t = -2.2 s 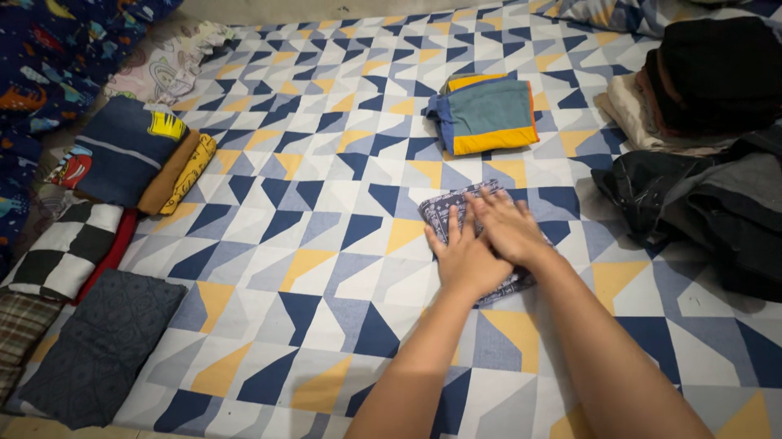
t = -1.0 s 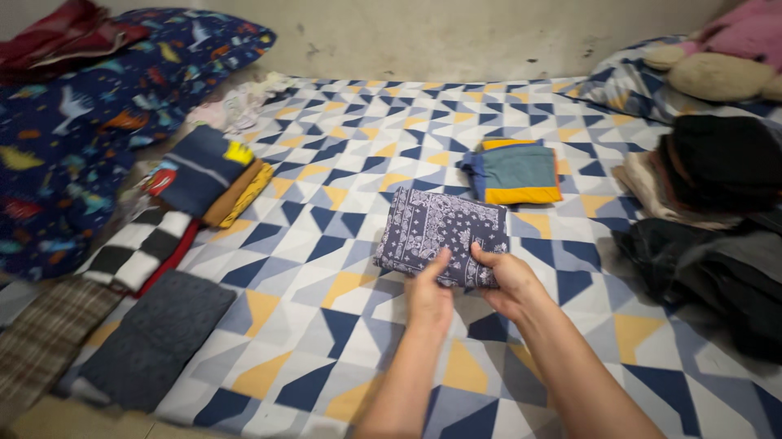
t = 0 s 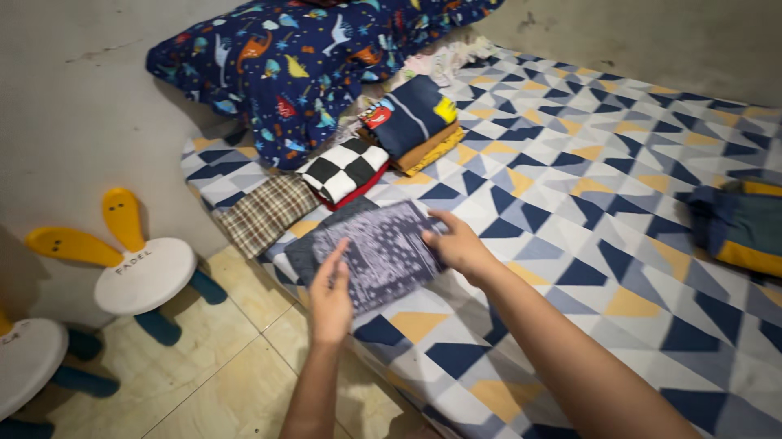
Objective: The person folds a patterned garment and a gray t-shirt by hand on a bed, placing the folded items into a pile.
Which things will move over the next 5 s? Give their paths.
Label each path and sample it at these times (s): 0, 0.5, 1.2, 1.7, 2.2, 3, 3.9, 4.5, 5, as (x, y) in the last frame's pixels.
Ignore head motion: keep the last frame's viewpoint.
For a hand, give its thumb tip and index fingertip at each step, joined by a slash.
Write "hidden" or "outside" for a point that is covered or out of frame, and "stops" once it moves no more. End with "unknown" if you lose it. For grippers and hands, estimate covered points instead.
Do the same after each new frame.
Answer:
purple paisley patterned garment: (379, 254) (337, 246) (309, 221) (259, 193) (289, 192) (318, 220) (358, 267) stops
brown plaid garment: (266, 213) (266, 213) (266, 213) (266, 213) (266, 213) (266, 213) (266, 213) (274, 210) (273, 184)
left hand: (344, 260)/(346, 240) (313, 261)/(310, 246) (291, 245)/(283, 228) (254, 212)/(231, 198) (282, 225)/(261, 208) (350, 244)/(334, 216) (300, 257)/(301, 253) (265, 221)/(266, 228) (267, 213)/(265, 202)
right hand: (422, 235)/(422, 215) (381, 225)/(376, 208) (360, 202)/(349, 184) (303, 184)/(283, 172) (349, 181)/(333, 172) (346, 212)/(335, 196) (329, 246)/(336, 213) (322, 258)/(332, 212) (319, 247)/(332, 205)

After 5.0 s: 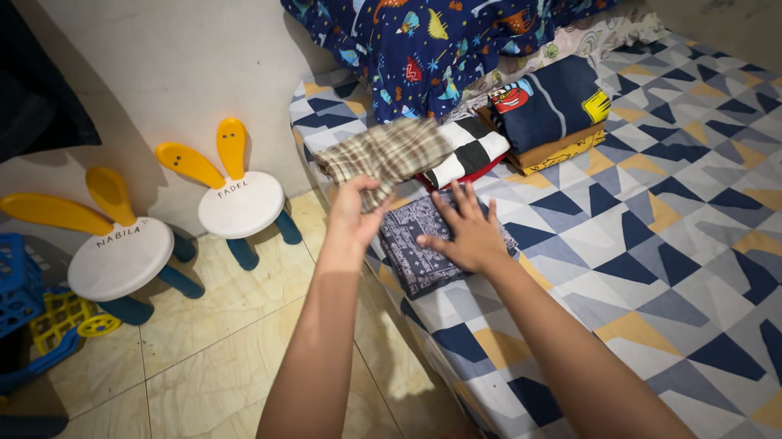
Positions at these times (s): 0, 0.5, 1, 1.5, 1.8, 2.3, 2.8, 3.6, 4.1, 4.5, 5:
brown plaid garment: (384, 155) (432, 219) (426, 231) (434, 210) stops
teal, yellow and blue garment: hidden hidden hidden hidden outside outside outside outside (732, 278) (702, 265) (702, 265)
left hand: (373, 185)/(372, 172) (423, 244)/(416, 223) (412, 248)/(371, 220) (451, 245)/(436, 218) (538, 242)/(528, 212) (753, 385)/(748, 343) (767, 402)/(765, 361) outside outside/(714, 270) outside outside
right hand: (417, 235)/(439, 192) (475, 207)/(470, 200) (471, 232)/(479, 178) (447, 244)/(448, 214) (514, 255)/(526, 216) (779, 378)/outside outside outside outside outside outside

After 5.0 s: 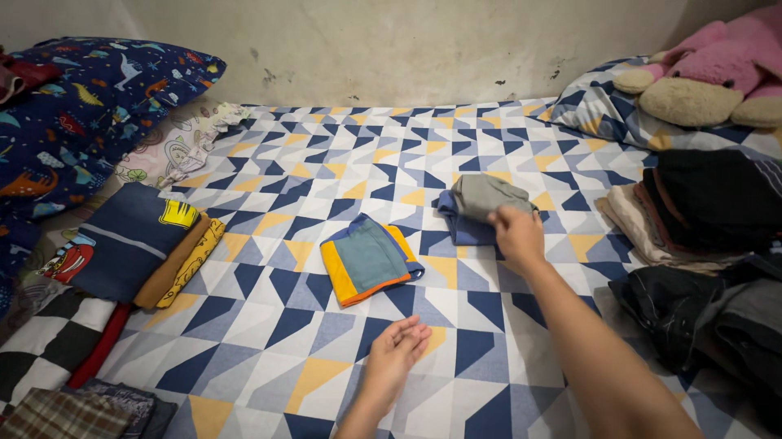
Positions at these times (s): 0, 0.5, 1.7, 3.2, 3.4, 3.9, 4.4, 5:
gray t-shirt with green 22 print: (491, 199) (442, 368) (457, 277) (416, 267) (431, 272) (430, 270) (452, 276) (469, 288)
left hand: (415, 330)/(419, 319) (404, 310)/(423, 300) (419, 279)/(439, 278) (366, 264)/(370, 257) (388, 260)/(375, 257) (398, 266)/(380, 250) (398, 261)/(382, 255) (387, 275)/(374, 268)
right hand: (490, 216)/(494, 212) (451, 305)/(445, 312) (435, 349)/(437, 276) (516, 271)/(519, 272) (555, 260)/(554, 262) (525, 261)/(531, 256) (587, 262)/(600, 263) (604, 296)/(613, 281)

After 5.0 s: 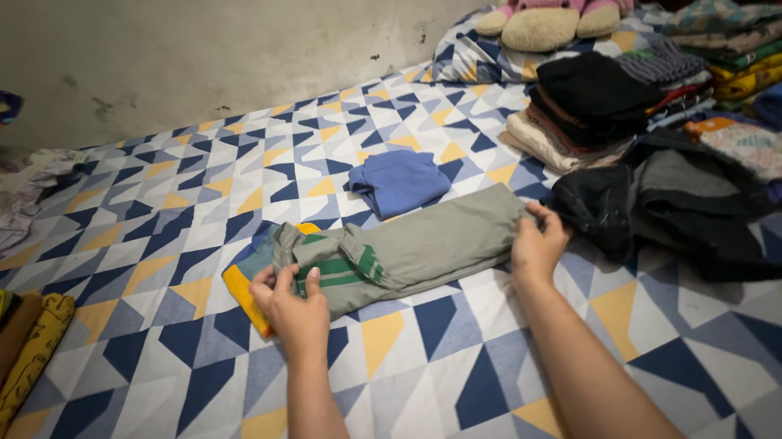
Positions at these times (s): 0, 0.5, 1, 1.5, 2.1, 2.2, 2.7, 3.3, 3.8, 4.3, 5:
gray t-shirt with green 22 print: (403, 252) (420, 247) (414, 325) (409, 353) (404, 274) (397, 276) (407, 276) (405, 266) (420, 265) (420, 265) (400, 264)
left hand: (316, 272)/(299, 270) (378, 297)/(340, 255) (333, 429)/(340, 395) (353, 366)/(294, 312) (310, 238)/(289, 224) (397, 286)/(384, 261) (491, 291)/(467, 273) (544, 302)/(540, 299) (465, 260)/(449, 238) (385, 268)/(349, 248) (290, 347)/(276, 350)
right hand: (528, 222)/(531, 206) (447, 273)/(440, 254) (482, 256)/(477, 247) (523, 300)/(508, 282) (443, 202)/(431, 172) (423, 258)/(408, 239) (515, 215)/(521, 204) (504, 199)/(510, 208) (484, 242)/(469, 215) (448, 265)/(445, 238) (525, 325)/(497, 294)

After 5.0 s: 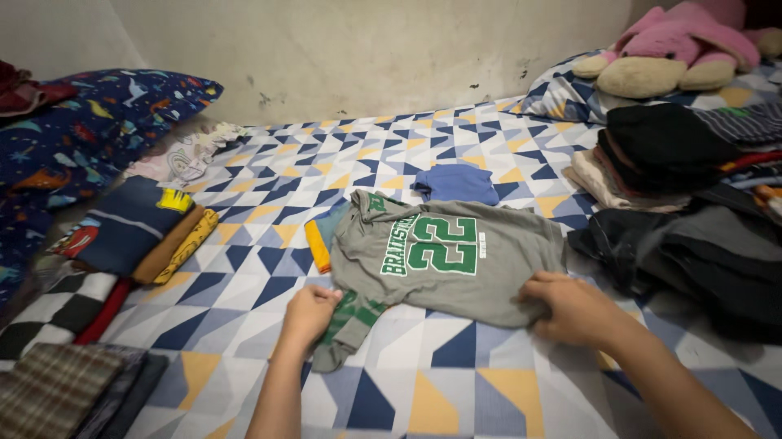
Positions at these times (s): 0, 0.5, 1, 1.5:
gray t-shirt with green 22 print: (440, 254) (445, 260) (469, 317) (468, 320)
left hand: (339, 297)/(328, 298) (358, 315)/(339, 292) outside (417, 318)/(403, 289)
right hand: (539, 333)/(521, 300) (569, 304)/(596, 286) (670, 419)/(658, 356) (466, 330)/(464, 296)

